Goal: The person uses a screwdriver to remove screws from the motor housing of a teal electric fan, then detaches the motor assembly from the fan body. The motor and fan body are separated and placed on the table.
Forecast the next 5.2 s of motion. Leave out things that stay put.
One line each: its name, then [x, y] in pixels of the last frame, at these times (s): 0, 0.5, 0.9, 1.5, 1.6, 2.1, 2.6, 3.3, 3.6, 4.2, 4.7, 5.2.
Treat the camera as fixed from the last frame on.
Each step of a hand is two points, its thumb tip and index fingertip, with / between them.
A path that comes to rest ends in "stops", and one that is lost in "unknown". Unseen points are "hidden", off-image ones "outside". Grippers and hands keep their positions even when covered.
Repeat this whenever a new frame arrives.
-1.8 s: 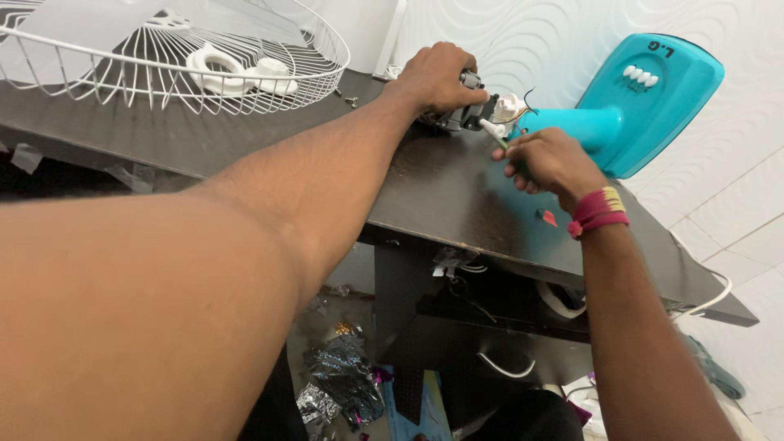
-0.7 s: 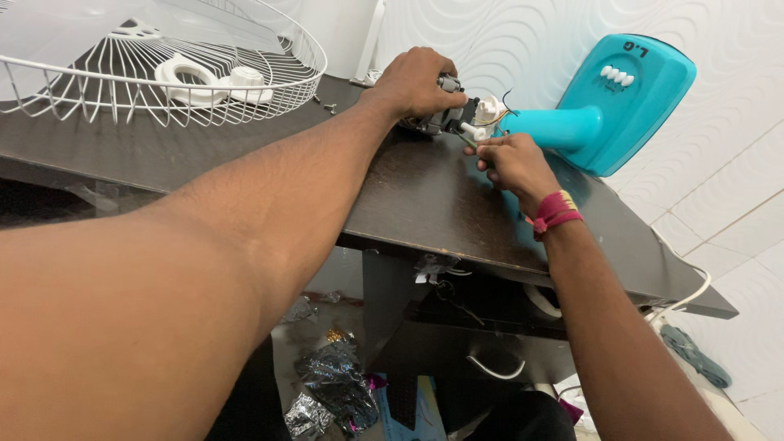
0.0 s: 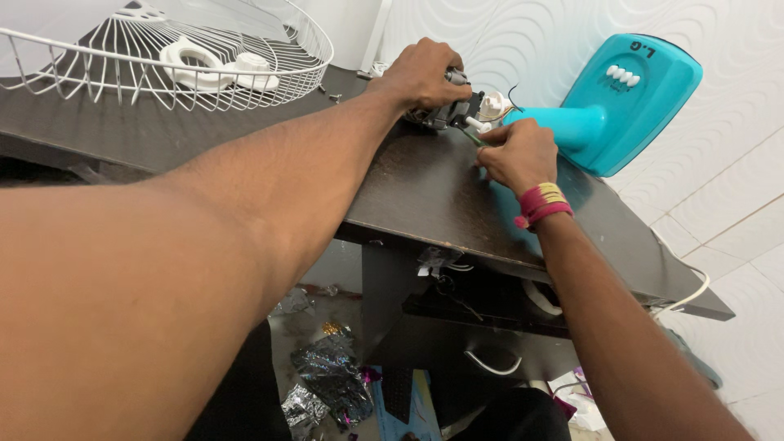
metal fan motor: [440, 105] [441, 106] [438, 109] [444, 110] [445, 115] [450, 115] stops
left hand: [462, 93]/[455, 78] [465, 93]/[455, 78] [461, 93]/[445, 77] [461, 90]/[441, 71] [467, 96]/[444, 72] [471, 98]/[457, 85] [471, 94]/[451, 75] [471, 96]/[451, 75] [470, 96]/[451, 79] [463, 96]/[448, 86] [470, 95]/[452, 79] [464, 98]/[450, 89]
right hand: [483, 153]/[484, 140] [505, 131]/[510, 136] [498, 134]/[511, 133] [490, 142]/[511, 147] [476, 147]/[499, 144] [503, 155]/[499, 162] [498, 152]/[491, 163] [498, 153]/[490, 164] [498, 153]/[489, 163] [500, 152]/[497, 164] [502, 142]/[496, 164] [494, 156]/[492, 162]

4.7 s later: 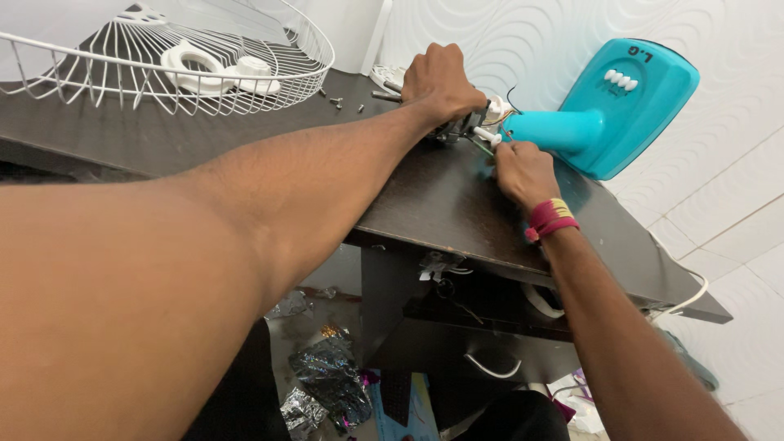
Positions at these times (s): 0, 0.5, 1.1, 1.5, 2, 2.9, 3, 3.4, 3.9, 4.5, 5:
left hand: [469, 98]/[451, 82] [463, 101]/[449, 92] [469, 100]/[452, 90] [461, 100]/[450, 96] [477, 104]/[492, 101] [475, 101]/[497, 101] [474, 101]/[498, 101] [482, 103]/[498, 100] [476, 104]/[491, 112] [479, 105]/[491, 111] [482, 109]/[491, 108]
right hand: [501, 145]/[494, 167] [493, 158]/[490, 164] [491, 150]/[493, 167] [492, 158]/[491, 162] [492, 158]/[492, 164] [495, 155]/[489, 164] [491, 156]/[491, 162] [491, 155]/[493, 165] [491, 155]/[490, 162] [493, 153]/[489, 156] [483, 157]/[494, 162]

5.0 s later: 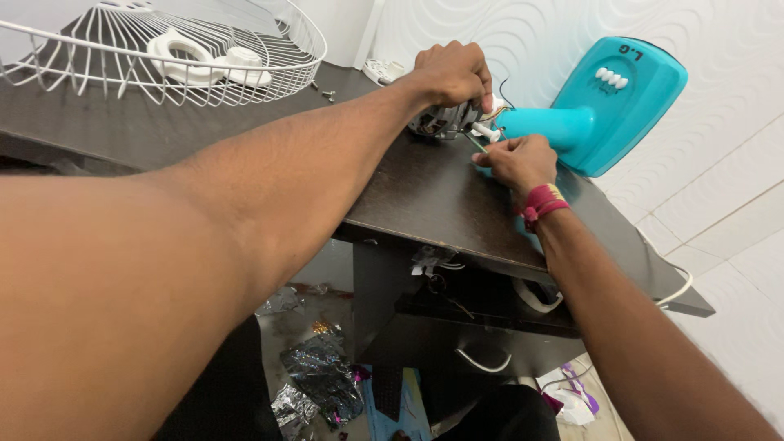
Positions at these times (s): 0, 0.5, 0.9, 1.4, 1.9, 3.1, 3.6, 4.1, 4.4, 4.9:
green screwdriver: [481, 148] [480, 147] [486, 145] [499, 152] [487, 159] [509, 149] [507, 149] [509, 146] stops
metal fan motor: [442, 118] [443, 118] [445, 118] [459, 121] stops
black gearbox cover with white knob: [479, 125] [481, 123] [486, 121] [501, 124] [493, 112] stops
left hand: [478, 105]/[487, 104] [479, 106]/[486, 104] [480, 101]/[489, 104] [499, 105]/[500, 103] [484, 93]/[492, 81] [479, 83]/[494, 84] [486, 83]/[486, 87] stops
right hand: [479, 153]/[489, 158] [483, 152]/[487, 159] [484, 152]/[492, 158] [484, 164]/[513, 160] [500, 168]/[512, 173] [522, 153]/[514, 159] [523, 153]/[515, 160] [528, 147]/[519, 155] [521, 140]/[523, 150] [515, 143]/[528, 141]

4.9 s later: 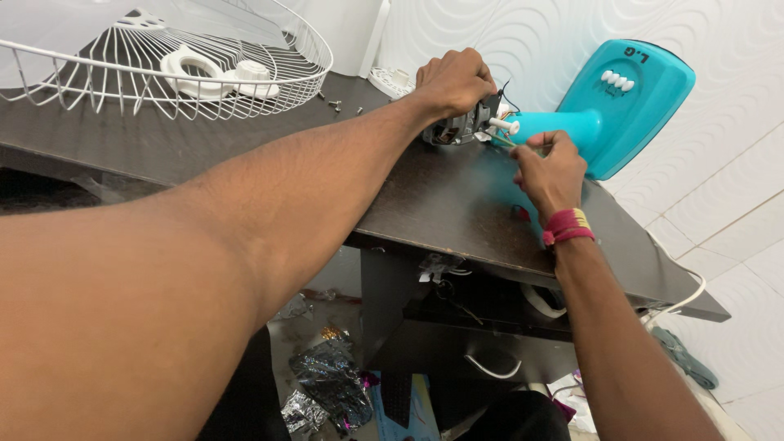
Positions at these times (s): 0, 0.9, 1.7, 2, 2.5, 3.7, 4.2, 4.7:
green screwdriver: [512, 146] [507, 150] [505, 145] [516, 164] [497, 148] [574, 96] [385, 52] [384, 46]
black gearbox cover with white knob: [496, 119] [495, 119] [495, 123] [497, 122] [492, 116] [497, 133] stops
left hand: [489, 89]/[490, 93] [487, 89]/[490, 92] [486, 94]/[488, 100] [490, 93]/[492, 97] [487, 92]/[489, 97] [500, 103]/[491, 99] [486, 130]/[473, 128] [487, 132]/[480, 104]
right hand: [517, 147]/[529, 146] [518, 139]/[520, 148] [509, 151]/[501, 159] [491, 138]/[498, 143] [485, 125]/[490, 136] [549, 89]/[550, 99] [372, 90]/[370, 73] [370, 70]/[367, 57]

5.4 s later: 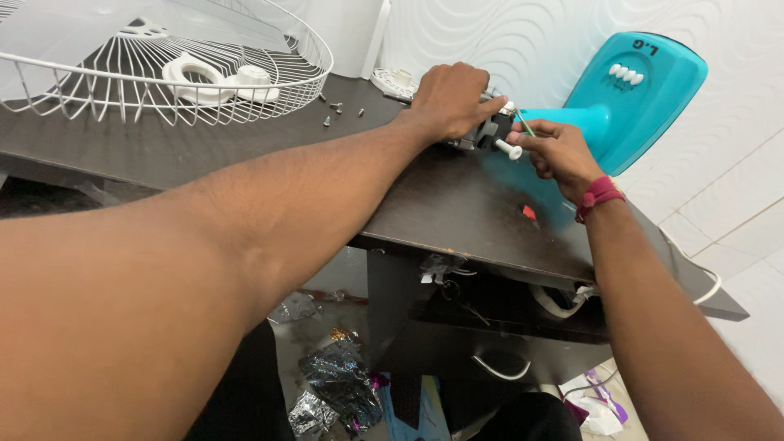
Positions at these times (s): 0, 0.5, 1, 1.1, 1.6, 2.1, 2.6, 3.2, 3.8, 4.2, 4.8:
green screwdriver: [527, 126] [530, 122] [537, 120] [541, 120] [595, 127] [579, 146] [596, 130] [528, 116] [522, 115] [519, 138] [520, 138]
black gearbox cover with white knob: [502, 138] [503, 141] [510, 145] [519, 145] [564, 147] [553, 172] [539, 176] stops
left hand: [504, 100]/[473, 99] [506, 89]/[471, 104] [504, 85]/[470, 105] [506, 84]/[473, 103] [506, 83]/[469, 106] [505, 84]/[467, 107] [477, 67]/[464, 84] [470, 85]/[476, 95] [488, 98]/[482, 100] stops
right hand: [514, 137]/[512, 133] [510, 126]/[510, 121] [520, 122]/[518, 126] [523, 124]/[521, 129] [577, 125]/[577, 131] [563, 151]/[565, 150] [585, 137]/[585, 128] [539, 123]/[530, 123] [534, 125]/[528, 125] [532, 138]/[525, 144] [534, 137]/[527, 139]

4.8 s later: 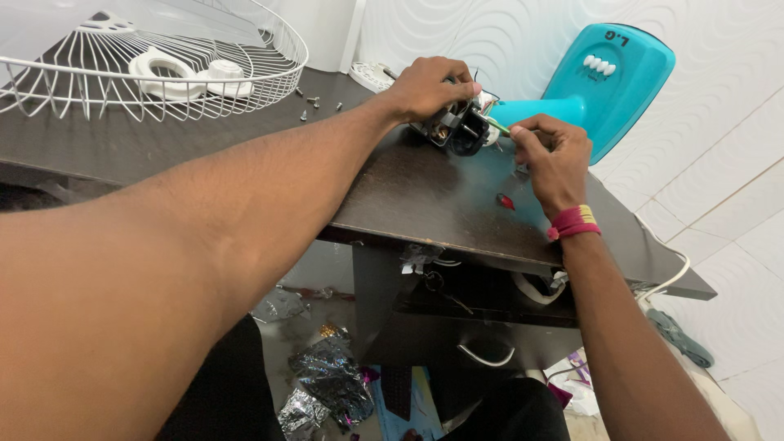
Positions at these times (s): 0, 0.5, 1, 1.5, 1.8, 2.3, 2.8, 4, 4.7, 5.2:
green screwdriver: [505, 130] [505, 130] [508, 131] [513, 135] [504, 132] [522, 131] [511, 128] [513, 133] [517, 136] [505, 130]
right hand: [518, 128]/[512, 130] [517, 129]/[511, 131] [510, 133]/[513, 133] [502, 138]/[514, 130] [521, 120]/[512, 131] [509, 131]/[522, 125] [524, 119]/[529, 117] [508, 128]/[520, 124] [508, 135]/[521, 127] [520, 123]/[517, 128]

